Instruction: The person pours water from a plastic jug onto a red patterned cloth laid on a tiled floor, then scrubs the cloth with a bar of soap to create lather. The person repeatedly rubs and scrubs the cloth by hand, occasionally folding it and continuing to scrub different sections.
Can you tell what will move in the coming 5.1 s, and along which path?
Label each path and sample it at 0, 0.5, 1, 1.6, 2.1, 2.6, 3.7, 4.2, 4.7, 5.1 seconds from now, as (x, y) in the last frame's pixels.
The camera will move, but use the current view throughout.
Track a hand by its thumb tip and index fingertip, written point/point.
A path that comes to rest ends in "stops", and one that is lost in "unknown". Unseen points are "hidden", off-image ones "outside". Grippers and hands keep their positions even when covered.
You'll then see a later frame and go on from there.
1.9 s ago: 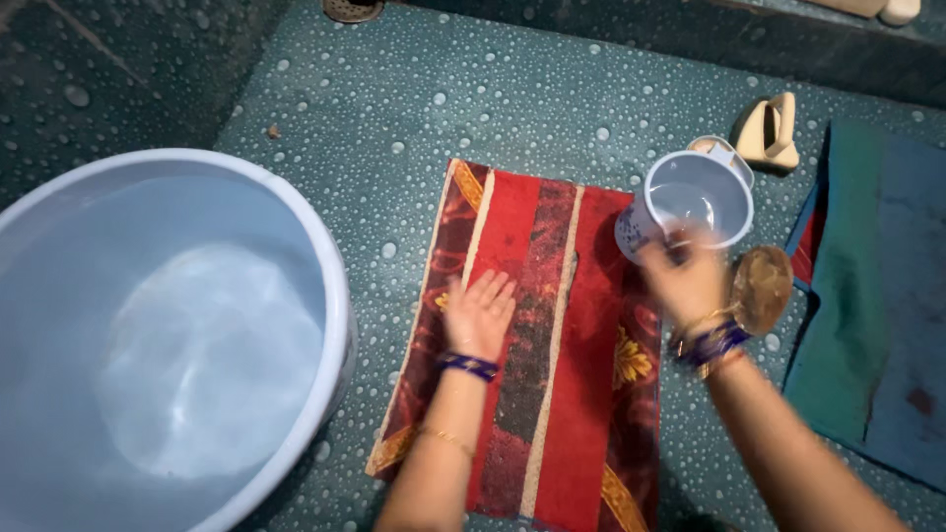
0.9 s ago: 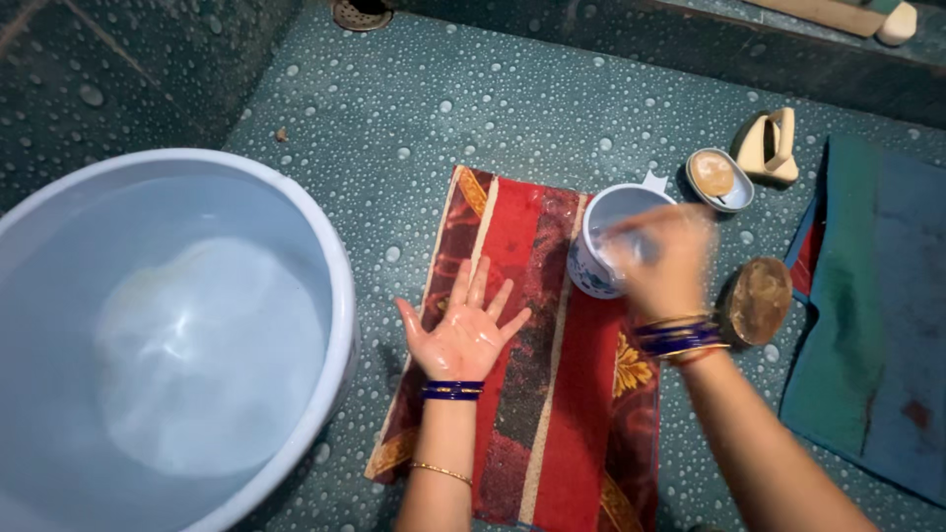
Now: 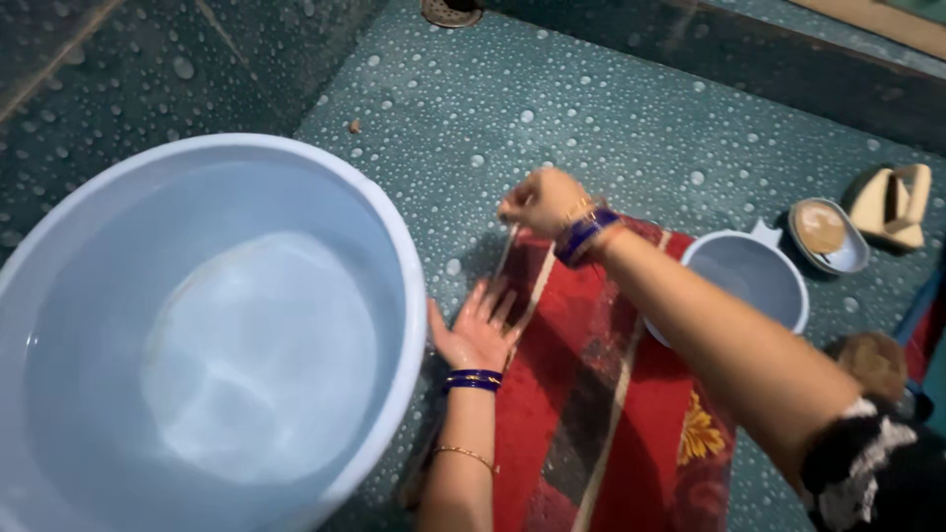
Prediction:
light blue plastic jug with flower print: (735, 288) (735, 288) (735, 288) (699, 297) (668, 317) (599, 218) outside (575, 411) (646, 460) (714, 405)
red patterned striped cloth: (591, 396) (592, 371) (601, 371) (583, 386) stops
left hand: (429, 301)/(487, 278) (441, 305)/(481, 288) (439, 305)/(482, 287) (439, 304)/(475, 289) (530, 272)/(535, 274) (508, 170)/(500, 156) outside/(614, 502) (631, 517)/(565, 446) (569, 339)/(566, 302) (593, 317)/(590, 272)
right hand: (504, 213)/(511, 212) (474, 168)/(466, 152) (497, 189)/(506, 148) (711, 279)/(761, 214) (695, 270)/(688, 249) (652, 168)/(641, 153) (587, 362)/(592, 386) (646, 468)/(632, 385) (656, 398)/(674, 378) (720, 388)/(743, 340)

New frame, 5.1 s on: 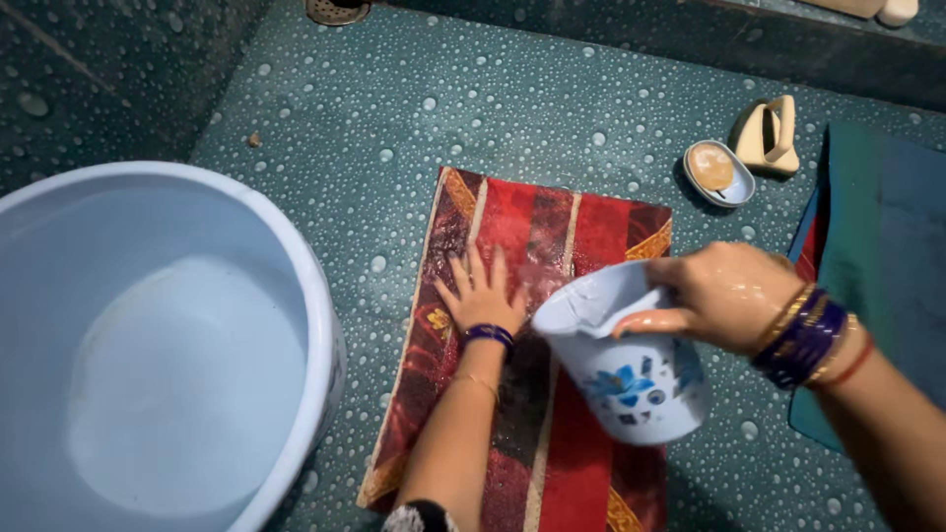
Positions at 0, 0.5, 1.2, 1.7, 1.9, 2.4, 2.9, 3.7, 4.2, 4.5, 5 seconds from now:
light blue plastic jug with flower print: (625, 352) (695, 333) (62, 288) (141, 399) (68, 456) (283, 342) (535, 380) (679, 442) (699, 416) (704, 365) (693, 349)
left hand: (523, 292)/(512, 250) (595, 354)/(593, 301) (564, 390)/(522, 344) (557, 369)/(515, 316) (557, 359)/(518, 305) (549, 369)/(510, 316) (497, 380)/(469, 341) (560, 399)/(519, 348) (603, 437)/(604, 376) (605, 425)/(596, 363) (547, 371)/(526, 319)
right hand: (617, 335)/(639, 287) (671, 237)/(705, 273) (182, 353)/(165, 288) (126, 521)/(90, 495) (153, 526)/(129, 474) (322, 492)/(368, 373) (570, 452)/(574, 381) (762, 497)/(712, 429) (753, 488)/(748, 404) (719, 390)/(758, 332) (689, 377)/(739, 310)

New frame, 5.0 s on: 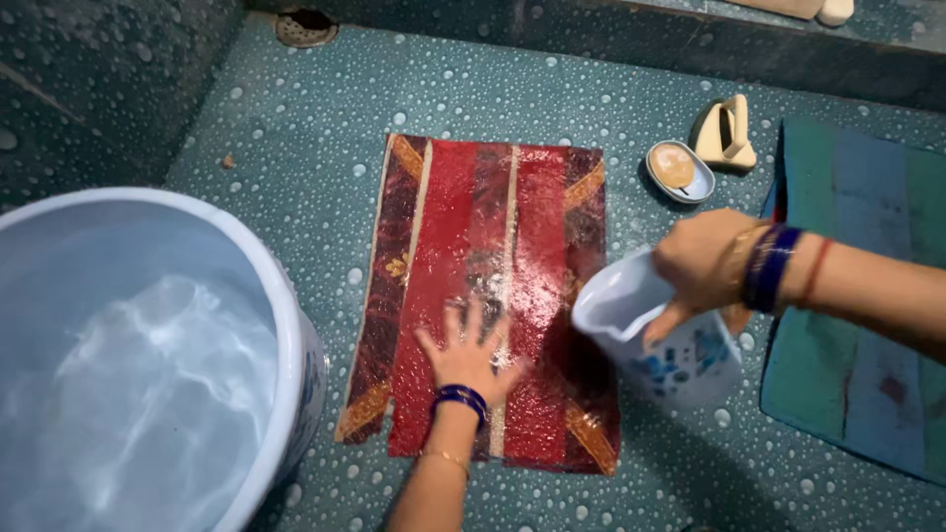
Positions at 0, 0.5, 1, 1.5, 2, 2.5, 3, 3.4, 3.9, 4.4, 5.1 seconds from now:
light blue plastic jug with flower print: (658, 328) (547, 369) (661, 217) (693, 248) stops
left hand: (526, 362)/(504, 314) (464, 328)/(447, 286) (497, 369)/(445, 325) (502, 393)/(431, 334) (504, 379)/(413, 339) (505, 379)/(419, 344) (503, 380)/(413, 350) (511, 375)/(411, 335) (505, 369)/(409, 326) (505, 374)/(415, 339) (504, 375)/(413, 339)
right hand: (651, 351)/(696, 287) (525, 371)/(568, 294) (664, 264)/(710, 241) (527, 396)/(506, 348) (455, 326)/(425, 290) (409, 361)/(384, 314) (407, 221)/(398, 187) (394, 249)/(367, 234) (420, 338)/(382, 308) (418, 220)/(423, 169) (458, 185)/(454, 154)

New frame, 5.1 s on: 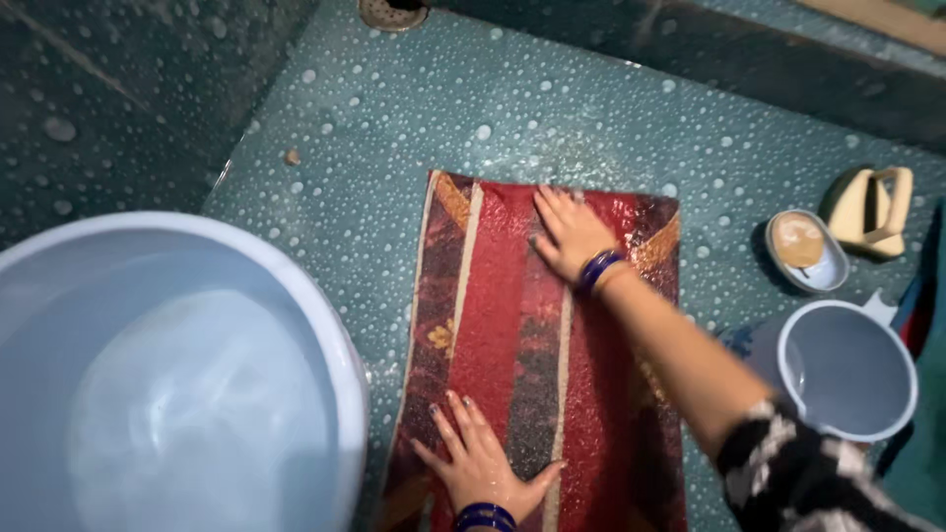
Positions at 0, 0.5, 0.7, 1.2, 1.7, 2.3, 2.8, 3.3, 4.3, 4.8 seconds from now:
right hand: (539, 233)/(540, 194) (560, 274)/(558, 234) (567, 241)/(572, 198) (566, 305)/(570, 292) (563, 409)/(580, 361) (567, 440)/(586, 386) stops

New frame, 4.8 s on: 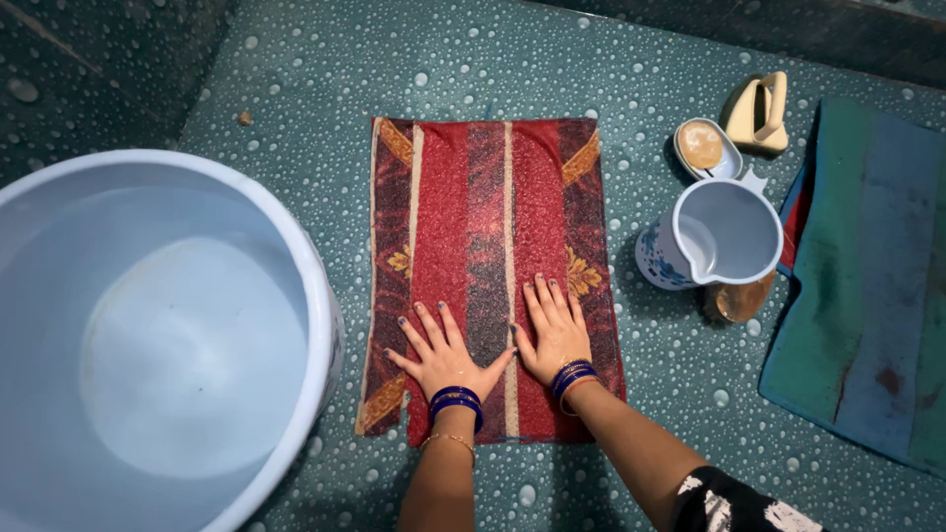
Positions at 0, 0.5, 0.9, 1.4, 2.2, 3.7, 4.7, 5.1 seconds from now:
left hand: (511, 353)/(437, 302) (510, 352)/(437, 302) (511, 351)/(436, 301) (506, 347)/(436, 300) (484, 337)/(438, 303) (513, 346)/(431, 299) (509, 353)/(429, 300) (509, 342)/(423, 302)

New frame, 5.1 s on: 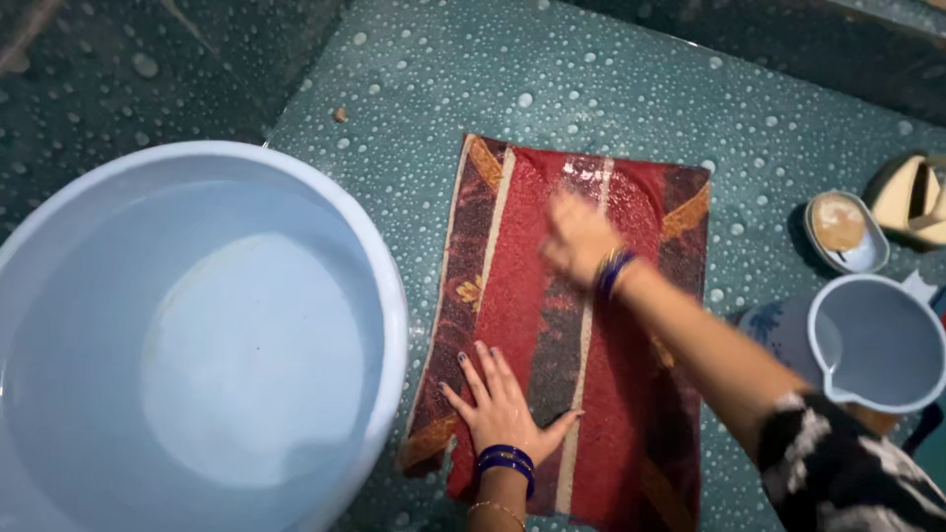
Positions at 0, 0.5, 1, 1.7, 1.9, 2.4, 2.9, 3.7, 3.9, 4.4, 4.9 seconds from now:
red patterned striped cloth: (565, 325) (565, 325) (565, 325) (565, 325) (565, 325) (565, 325) (561, 325) (512, 336) (513, 345) (505, 319) (484, 332)
left hand: (577, 415)/(489, 350) (573, 409)/(473, 363) (570, 410)/(472, 363) (569, 407)/(470, 359) (570, 407)/(471, 363) (569, 408)/(471, 357) (568, 405)/(471, 361) (498, 390)/(478, 368) (526, 415)/(496, 394) (582, 441)/(569, 435) (449, 442)/(436, 430)
right hand: (540, 243)/(552, 190) (507, 222)/(502, 174) (477, 209)/(458, 167) (461, 235)/(447, 193) (467, 355)/(438, 312) (528, 238)/(539, 192) (640, 350)/(703, 326) (496, 366)/(500, 342) (562, 371)/(595, 332) (567, 275)/(611, 259) (480, 258)/(495, 221)

